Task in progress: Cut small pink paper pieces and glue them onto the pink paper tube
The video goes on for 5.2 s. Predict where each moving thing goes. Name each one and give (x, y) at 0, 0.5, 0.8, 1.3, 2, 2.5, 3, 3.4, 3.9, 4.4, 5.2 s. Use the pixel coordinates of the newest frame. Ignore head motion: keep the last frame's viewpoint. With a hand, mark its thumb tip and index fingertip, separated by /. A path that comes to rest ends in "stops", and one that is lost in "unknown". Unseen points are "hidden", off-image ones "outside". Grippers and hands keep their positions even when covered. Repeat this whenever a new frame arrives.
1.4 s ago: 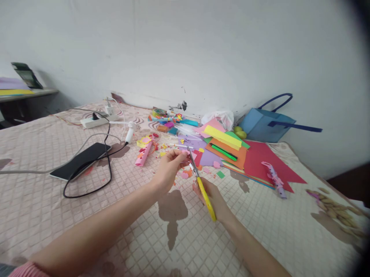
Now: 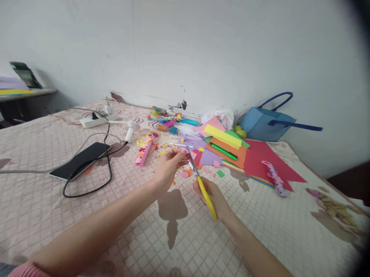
right hand: (191, 184)/(198, 192) (191, 184)/(198, 192) (191, 183)/(199, 192) (191, 183)/(198, 192) (193, 184)/(201, 193) (194, 185)/(203, 194) (194, 187)/(204, 194) (196, 189)/(205, 195) stops

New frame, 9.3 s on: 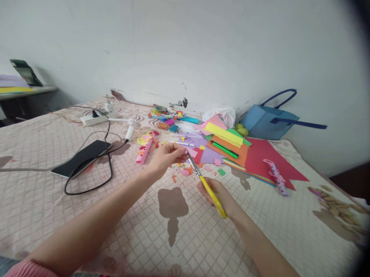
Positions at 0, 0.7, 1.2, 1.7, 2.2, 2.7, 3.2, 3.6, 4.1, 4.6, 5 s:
yellow and red handled scissors: (205, 182) (204, 183) (203, 183) (203, 182) (203, 182) (211, 174) (216, 172) (220, 170) (204, 181) stops
small pink paper piece: (186, 151) (187, 150) (186, 149) (186, 150) (186, 150) (190, 160) (198, 185) (200, 177) (187, 155) stops
left hand: (187, 150)/(184, 153) (187, 149)/(185, 153) (186, 150)/(185, 154) (186, 150)/(186, 155) (186, 150)/(186, 154) (192, 162)/(189, 164) (200, 185)/(198, 187) (203, 178)/(198, 180) (188, 155)/(184, 157) stops
right hand: (196, 187)/(203, 193) (193, 183)/(202, 192) (192, 183)/(201, 193) (191, 183)/(201, 193) (192, 182)/(201, 193) (205, 174)/(201, 185) (200, 180)/(202, 180) (203, 173)/(206, 177) (196, 181)/(200, 192) (193, 185)/(203, 193) (193, 184)/(202, 192)

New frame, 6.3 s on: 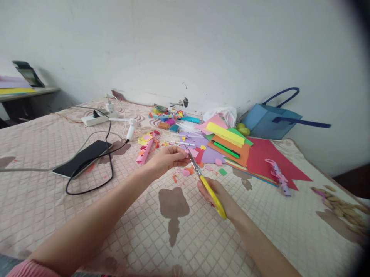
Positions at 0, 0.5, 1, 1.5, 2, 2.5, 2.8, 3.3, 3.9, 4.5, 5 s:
yellow and red handled scissors: (205, 182) (205, 182) (205, 182) (205, 182) (204, 182) (205, 182) (205, 182) (209, 177) (222, 165) (211, 177) (208, 180)
small pink paper piece: (187, 152) (187, 152) (186, 152) (186, 151) (187, 151) (187, 151) (187, 151) (188, 153) (196, 165) (189, 155) (187, 153)
left hand: (189, 154)/(186, 157) (188, 153)/(186, 156) (189, 153)/(186, 155) (188, 153)/(185, 155) (187, 152)/(185, 154) (188, 152)/(185, 154) (188, 152)/(185, 155) (188, 154)/(185, 156) (199, 167)/(195, 168) (191, 155)/(188, 158) (189, 153)/(186, 156)
right hand: (194, 183)/(204, 192) (195, 185)/(204, 193) (195, 184)/(205, 193) (196, 184)/(205, 194) (195, 185)/(205, 193) (194, 183)/(204, 192) (193, 182)/(203, 192) (200, 177)/(206, 188) (216, 167)/(217, 172) (206, 181)/(203, 189) (200, 186)/(206, 193)

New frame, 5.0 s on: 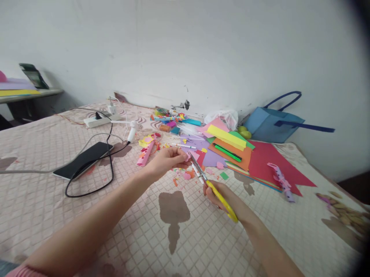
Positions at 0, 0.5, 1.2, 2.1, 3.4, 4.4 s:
yellow and red handled scissors: (210, 185) (210, 185) (209, 184) (215, 179) (231, 174) (231, 174)
small pink paper piece: (188, 156) (188, 157) (188, 156) (188, 158) (202, 176) (201, 177)
left hand: (190, 157)/(187, 160) (191, 158)/(186, 160) (190, 157)/(186, 160) (190, 158)/(187, 161) (202, 174)/(199, 178) (206, 183)/(200, 178)
right hand: (201, 191)/(207, 197) (201, 191)/(210, 198) (202, 192)/(210, 197) (207, 182)/(213, 188) (205, 175)/(205, 181) (201, 175)/(204, 183)

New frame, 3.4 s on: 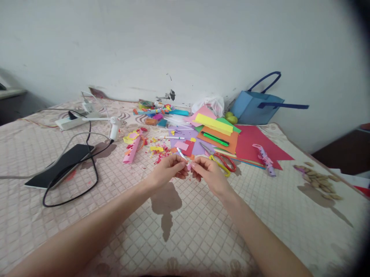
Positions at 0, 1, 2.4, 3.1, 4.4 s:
left hand: (189, 163)/(187, 167) (193, 171)/(187, 168) (188, 166)/(186, 166) stops

